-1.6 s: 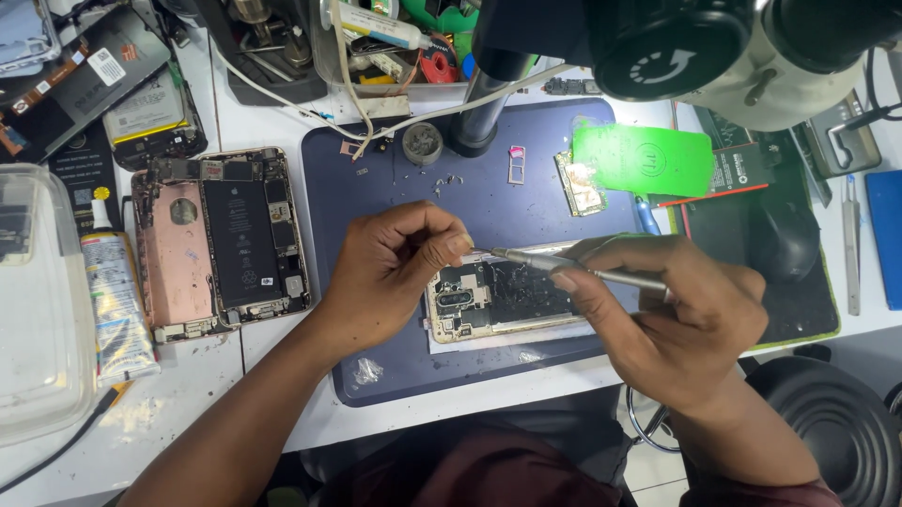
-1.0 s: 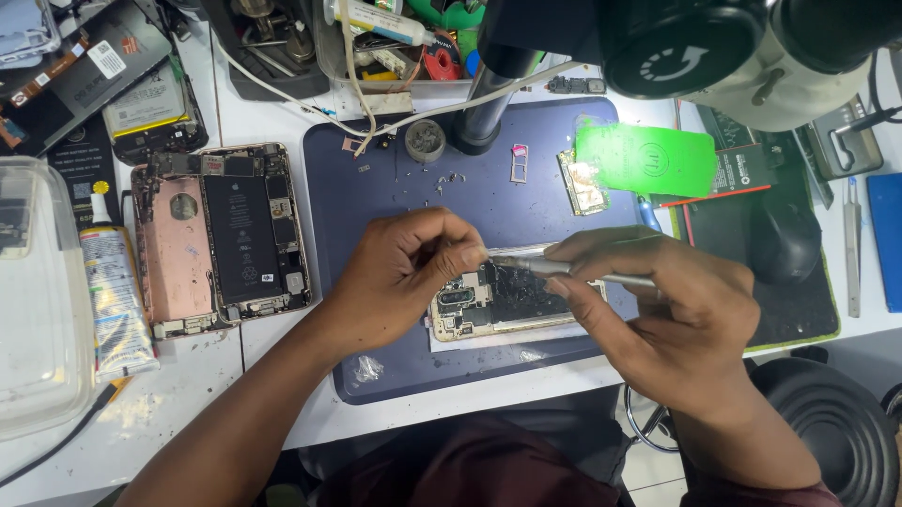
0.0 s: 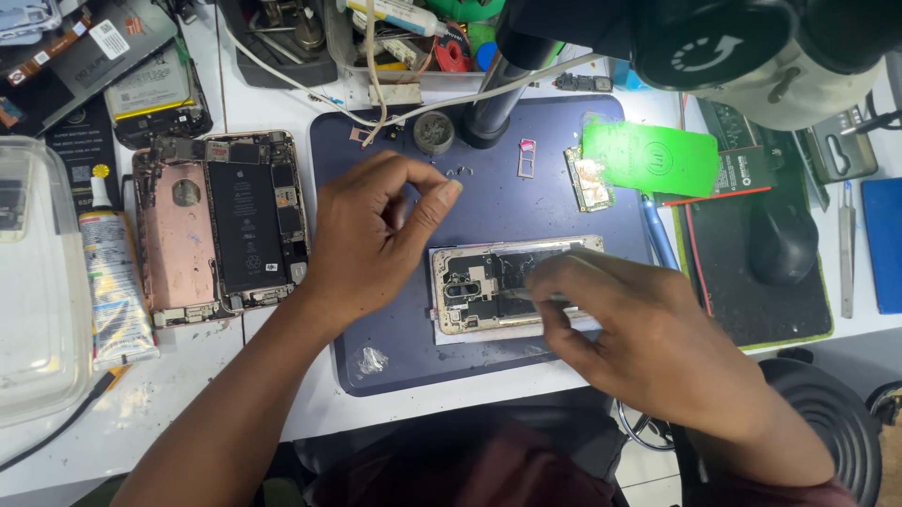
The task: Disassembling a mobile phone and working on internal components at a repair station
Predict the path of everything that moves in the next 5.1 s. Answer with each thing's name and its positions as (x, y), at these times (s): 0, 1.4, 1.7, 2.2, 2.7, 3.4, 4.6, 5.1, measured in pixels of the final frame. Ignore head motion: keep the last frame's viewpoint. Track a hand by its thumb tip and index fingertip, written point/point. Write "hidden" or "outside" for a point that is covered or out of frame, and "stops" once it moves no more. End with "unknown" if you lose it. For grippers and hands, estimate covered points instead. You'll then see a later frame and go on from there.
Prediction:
silver precision screwdriver: (547, 296) (514, 290) (533, 290) (587, 259) (578, 257) (669, 270) (647, 281) (655, 278)
left hand: (453, 187)/(442, 202) (415, 144)/(400, 151) (436, 165)/(422, 177) (462, 205)/(476, 225) (468, 211)/(483, 232) (464, 203)/(472, 204) (413, 173)/(402, 167) (444, 194)/(433, 198)
right hand: (548, 305)/(535, 295) (540, 291)/(495, 253) (514, 311)/(526, 279) (573, 262)/(611, 260) (560, 266)/(602, 267) (659, 273)/(670, 275) (654, 270)/(652, 248) (679, 275)/(656, 242)

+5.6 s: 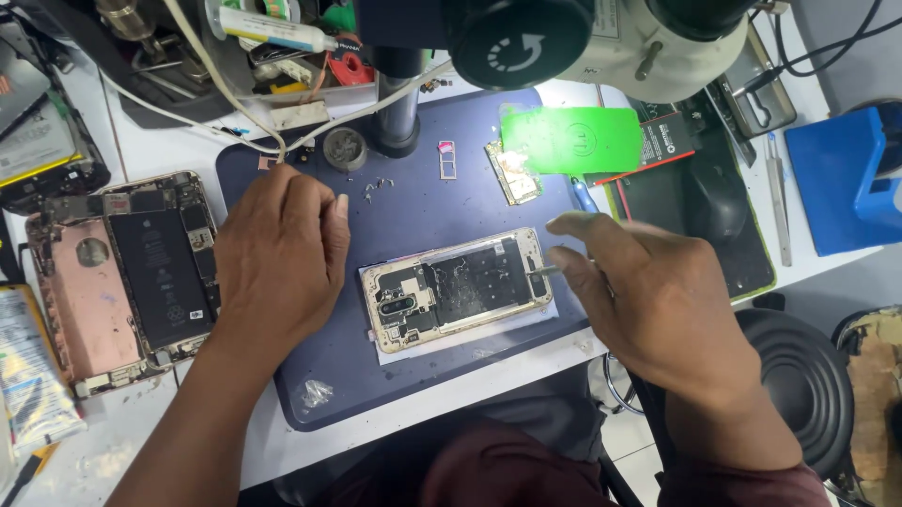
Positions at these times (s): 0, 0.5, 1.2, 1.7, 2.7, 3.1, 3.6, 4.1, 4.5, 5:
silver precision screwdriver: (554, 269) (562, 268) (496, 295) (489, 292) (608, 287) (611, 299) (598, 301) (592, 292) stops
left hand: (339, 196)/(322, 217) (359, 210)/(335, 237) (393, 241)/(408, 278) (402, 246)/(414, 275) (365, 220)/(383, 230) (373, 220)/(381, 230) (364, 204)/(353, 204) (293, 175)/(291, 173) (346, 184)/(337, 178) (350, 169)/(335, 175)
right hand: (556, 259)/(559, 225) (574, 257)/(552, 227) (498, 316)/(528, 305) (487, 310)/(516, 295) (606, 303)/(602, 293) (613, 313)/(608, 307) (581, 318)/(591, 281) (616, 287)/(598, 259) (595, 292)/(584, 263) (609, 284)/(580, 263)

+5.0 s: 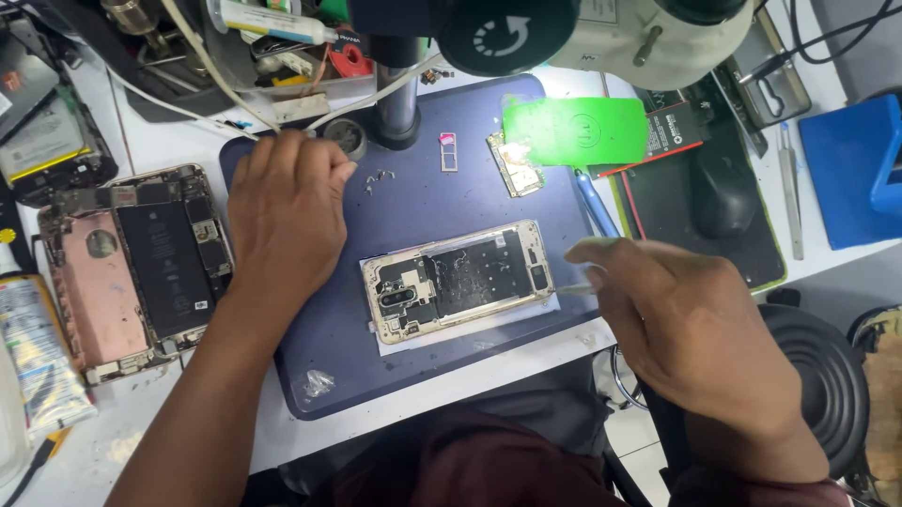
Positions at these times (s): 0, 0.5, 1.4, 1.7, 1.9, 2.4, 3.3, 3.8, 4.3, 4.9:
silver precision screwdriver: (585, 289) (608, 287) (479, 282) (475, 282) (477, 279) (498, 272) (432, 289) hidden hidden hidden
left hand: (349, 161)/(335, 167) (350, 191)/(351, 212) (399, 227)/(413, 261) (396, 228)/(412, 258) (395, 228)/(408, 257) (403, 240)/(402, 260) (410, 256)/(394, 259) (401, 249)/(380, 259) (375, 227)/(358, 242) (240, 172)/(261, 225)
right hand: (607, 276)/(577, 254) (584, 303)/(608, 277) (486, 297)/(501, 294) (484, 298)/(502, 294) (482, 292)/(503, 283) (489, 278)/(517, 266) (440, 297)/(430, 300) (417, 305)/(412, 307) (374, 284)/(344, 242) (391, 280)/(349, 241)

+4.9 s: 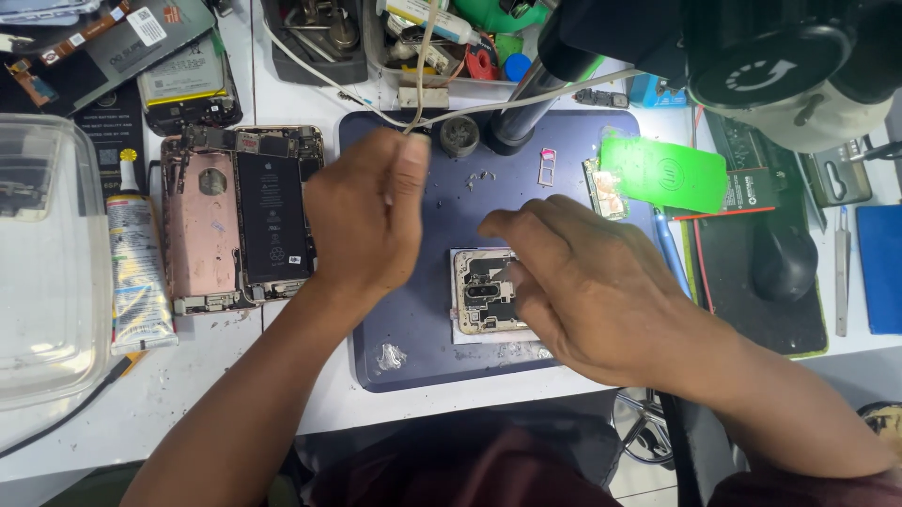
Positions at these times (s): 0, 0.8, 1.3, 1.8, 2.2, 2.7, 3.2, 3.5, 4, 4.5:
silver precision screwdriver: hidden hidden (637, 239) (657, 238) (672, 236) (612, 251) (607, 261) (602, 257) (687, 247) (693, 247)
left hand: (412, 144)/(399, 197) (393, 127)/(380, 182) (442, 185)/(446, 180) (427, 201)/(431, 209) (443, 192)/(446, 190) (499, 222)/(492, 215) (505, 227)/(495, 219) (515, 238)/(504, 231) (540, 280)/(536, 216) (530, 329)/(520, 250)
right hand: (521, 271)/(490, 228) (518, 273)/(492, 243) (664, 222)/(645, 244) (685, 219)/(660, 234) (676, 232)/(671, 240) (611, 264)/(626, 252) (602, 272)/(618, 262) (604, 264)/(612, 261) (668, 250)/(686, 238) (689, 262)/(687, 251)

